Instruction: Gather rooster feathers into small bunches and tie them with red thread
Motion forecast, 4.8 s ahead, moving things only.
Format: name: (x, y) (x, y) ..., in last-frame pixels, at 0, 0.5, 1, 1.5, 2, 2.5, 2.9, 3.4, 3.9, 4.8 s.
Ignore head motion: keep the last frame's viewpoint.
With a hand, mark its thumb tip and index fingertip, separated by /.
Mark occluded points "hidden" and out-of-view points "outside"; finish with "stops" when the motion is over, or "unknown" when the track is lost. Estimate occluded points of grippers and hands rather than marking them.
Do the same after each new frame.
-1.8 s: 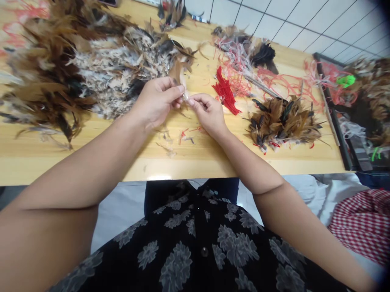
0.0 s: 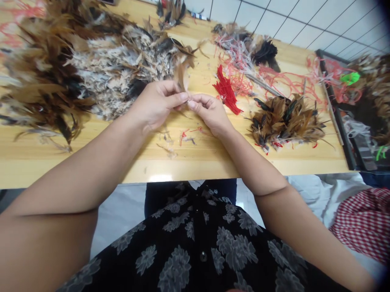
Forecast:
small bunch of brown rooster feathers: (182, 79) (202, 72) (202, 74) (199, 75) (196, 78) (195, 80) (197, 80) (190, 79) (190, 79) (201, 73)
left hand: (196, 93)/(180, 97) (178, 94)/(177, 90) (183, 100)/(182, 97) (191, 77)/(174, 79) (199, 87)/(179, 87) (203, 90)/(187, 88) (198, 89)/(186, 95) (200, 96)/(184, 99) (194, 90)/(179, 91) (177, 101)/(166, 96)
right hand: (177, 100)/(183, 106) (188, 80)/(194, 100) (191, 83)/(192, 100) (188, 87)/(192, 98) (183, 94)/(188, 101) (179, 97)/(187, 104) (179, 91)/(190, 105) (174, 98)/(185, 107) (177, 92)/(191, 106) (186, 85)/(197, 101)

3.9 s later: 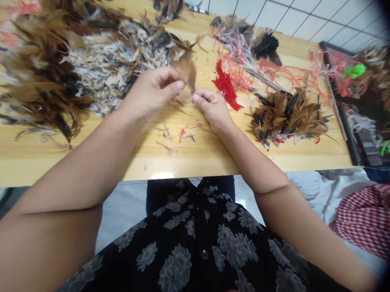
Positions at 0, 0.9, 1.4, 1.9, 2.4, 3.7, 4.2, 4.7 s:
small bunch of brown rooster feathers: (189, 75) (200, 69) (199, 71) (199, 71) (206, 69) (193, 78) (194, 80) (199, 76)
thin brown feather: hidden hidden (176, 100) (183, 77) (189, 89) (183, 86) (184, 85) hidden
left hand: (193, 86)/(177, 88) (176, 98)/(165, 93) (171, 108)/(166, 107) (184, 87)/(174, 79) (178, 95)/(177, 92) (174, 80)/(176, 83) (178, 84)/(181, 84) (172, 88)/(170, 75)
right hand: (176, 88)/(191, 102) (185, 81)/(196, 98) (189, 79)/(193, 97) (185, 83)/(193, 97) (195, 76)/(193, 93) (178, 91)/(191, 102) (176, 92)/(196, 104) unknown

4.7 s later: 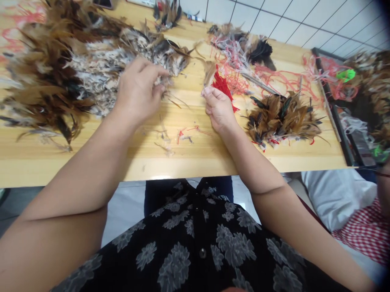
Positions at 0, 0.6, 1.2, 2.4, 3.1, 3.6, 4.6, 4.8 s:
small bunch of brown rooster feathers: (196, 81) (202, 76) (209, 68) (205, 71) (193, 78) (191, 80) (185, 79) (178, 73)
loose tuft of brown feathers: hidden (185, 56) hidden (184, 87) stops
left hand: (171, 91)/(169, 79) (186, 72)/(180, 73) unknown

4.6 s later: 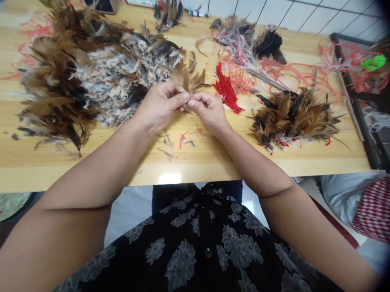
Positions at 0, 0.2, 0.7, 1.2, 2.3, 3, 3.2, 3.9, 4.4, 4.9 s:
small bunch of brown rooster feathers: (185, 81) (178, 75) (182, 80) (182, 80) (191, 82) (193, 79) (201, 71) (202, 72) (196, 77) (192, 81)
left hand: (198, 91)/(181, 96) (189, 82)/(175, 88) (194, 89)/(179, 95) (193, 90)/(177, 94) (199, 97)/(180, 99) (197, 87)/(183, 88) (183, 81)/(169, 82) (168, 96)/(169, 95) (193, 93)/(182, 91) (189, 98)/(185, 93)
right hand: (175, 101)/(186, 105) (176, 102)/(184, 103) (175, 102)/(185, 103) (177, 100)/(185, 103) (173, 104)/(189, 107) (180, 95)/(194, 104) (187, 84)/(199, 100) (187, 82)/(196, 97) (182, 90)/(192, 100) (176, 102)/(188, 107)

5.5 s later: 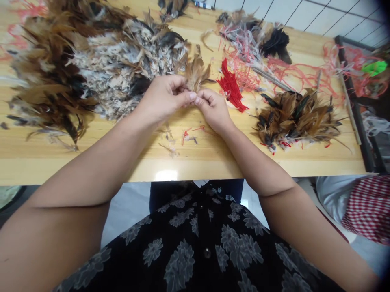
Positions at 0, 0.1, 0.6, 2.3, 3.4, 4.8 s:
small bunch of brown rooster feathers: (194, 76) (192, 76) (184, 74) (194, 75) (210, 67) (197, 74)
left hand: (210, 93)/(188, 94) (212, 88)/(189, 95) (195, 85)/(183, 88) (208, 95)/(187, 94) (174, 96)/(177, 97) (206, 98)/(188, 92)
right hand: (178, 97)/(192, 105) (177, 98)/(192, 105) (177, 100)/(189, 103) (180, 96)/(190, 103) (197, 73)/(200, 94) (179, 90)/(198, 102)

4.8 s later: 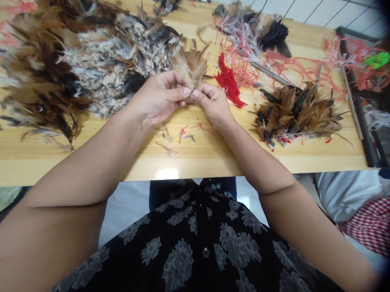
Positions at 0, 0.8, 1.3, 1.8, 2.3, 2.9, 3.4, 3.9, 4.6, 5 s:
small bunch of brown rooster feathers: (193, 70) (202, 66) (202, 65) (194, 70) (190, 72) (189, 73) (177, 67) (180, 69) (185, 71) (193, 69)
left hand: (202, 93)/(184, 88) (184, 96)/(182, 98) (190, 82)/(172, 78) (186, 81)/(180, 76) (190, 84)/(180, 77) (200, 95)/(187, 95) (186, 81)/(172, 72) (189, 84)/(175, 83) (194, 89)/(180, 86) (197, 83)/(185, 90)
right hand: (175, 86)/(196, 99) (188, 71)/(196, 92) (189, 72)/(195, 92) (177, 86)/(193, 99) (175, 91)/(192, 101) (173, 93)/(191, 102) (170, 94)/(186, 99) (170, 93)/(187, 98) (173, 95)/(185, 99) (172, 91)/(190, 97)

